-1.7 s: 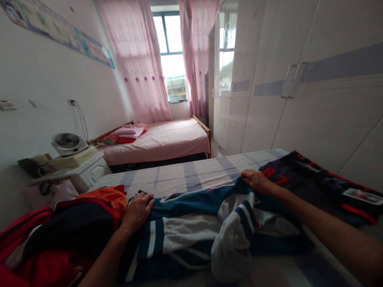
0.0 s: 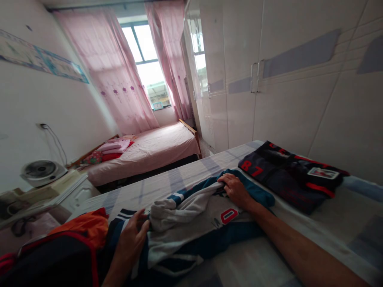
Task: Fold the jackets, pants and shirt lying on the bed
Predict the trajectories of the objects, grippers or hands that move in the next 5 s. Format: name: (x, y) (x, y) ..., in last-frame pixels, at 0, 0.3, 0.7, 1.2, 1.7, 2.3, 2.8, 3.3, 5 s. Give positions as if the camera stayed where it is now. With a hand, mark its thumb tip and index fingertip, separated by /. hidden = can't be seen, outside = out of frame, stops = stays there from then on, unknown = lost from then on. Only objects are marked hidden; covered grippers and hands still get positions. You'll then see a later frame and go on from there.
teal and grey zip jacket with letter A: (191, 223) (191, 226) (193, 224) (190, 228) (193, 225) (190, 228) (192, 225) (187, 227) (199, 224)
left hand: (150, 216)/(148, 209) (166, 200)/(161, 195) unknown
right hand: (226, 185)/(217, 182) (224, 184)/(217, 182) (225, 182)/(219, 180) (225, 185)/(220, 181) (220, 187)/(217, 186) (217, 172)/(224, 179) (221, 165)/(222, 172) (211, 174)/(208, 166) unknown

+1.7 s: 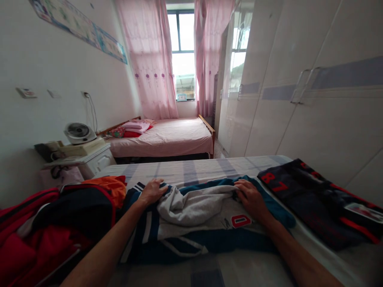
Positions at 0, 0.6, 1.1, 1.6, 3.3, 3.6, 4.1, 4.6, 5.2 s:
teal and grey zip jacket with letter A: (200, 217) (199, 219) (201, 217) (197, 217) (212, 218) (174, 221) (166, 223) (158, 230) (201, 222)
left hand: (167, 186)/(166, 183) (143, 204)/(143, 195) (138, 200)/(139, 191) (148, 201)/(151, 190) (185, 229)/(183, 212) (145, 242)/(150, 222) outside/(137, 275) (129, 244)/(134, 236) (163, 189)/(164, 188)
right hand: (236, 190)/(232, 189) (235, 176)/(241, 184) (241, 169)/(239, 177) (230, 175)/(227, 167) unknown

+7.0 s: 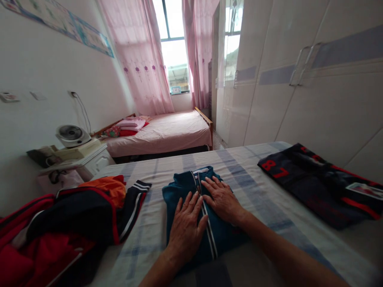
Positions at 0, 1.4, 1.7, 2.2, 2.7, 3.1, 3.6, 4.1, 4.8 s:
teal and grey zip jacket with letter A: (203, 214) (205, 216) (207, 210) (249, 198) (287, 187) (316, 179) stops
left hand: (208, 215)/(208, 197) (177, 196)/(175, 185) (174, 197)/(174, 187) (173, 200)/(176, 195) (174, 200)/(176, 195) (176, 200)/(176, 194) stops
right hand: (203, 196)/(201, 183) (214, 188)/(212, 190) (220, 183)/(218, 178) unknown

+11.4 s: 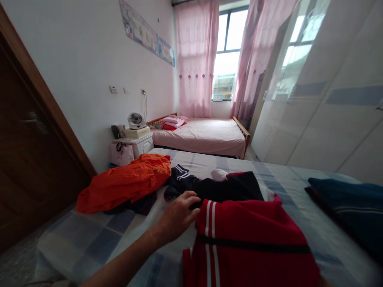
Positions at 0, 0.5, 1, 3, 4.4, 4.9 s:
red track jacket with navy sleeves: (245, 227) (269, 223) (199, 209) (217, 226) (229, 240) (226, 168)
left hand: (199, 208)/(204, 201) (251, 243)/(242, 193) (154, 171)/(155, 172) unknown

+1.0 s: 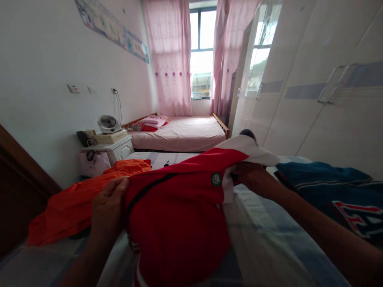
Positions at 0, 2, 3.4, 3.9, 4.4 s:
red track jacket with navy sleeves: (183, 211) (203, 224) (214, 235) (206, 166) (210, 179)
right hand: (239, 176)/(233, 174) (267, 192)/(270, 184) (263, 190)/(256, 190) (272, 122)/(271, 125) (291, 189)/(286, 188)

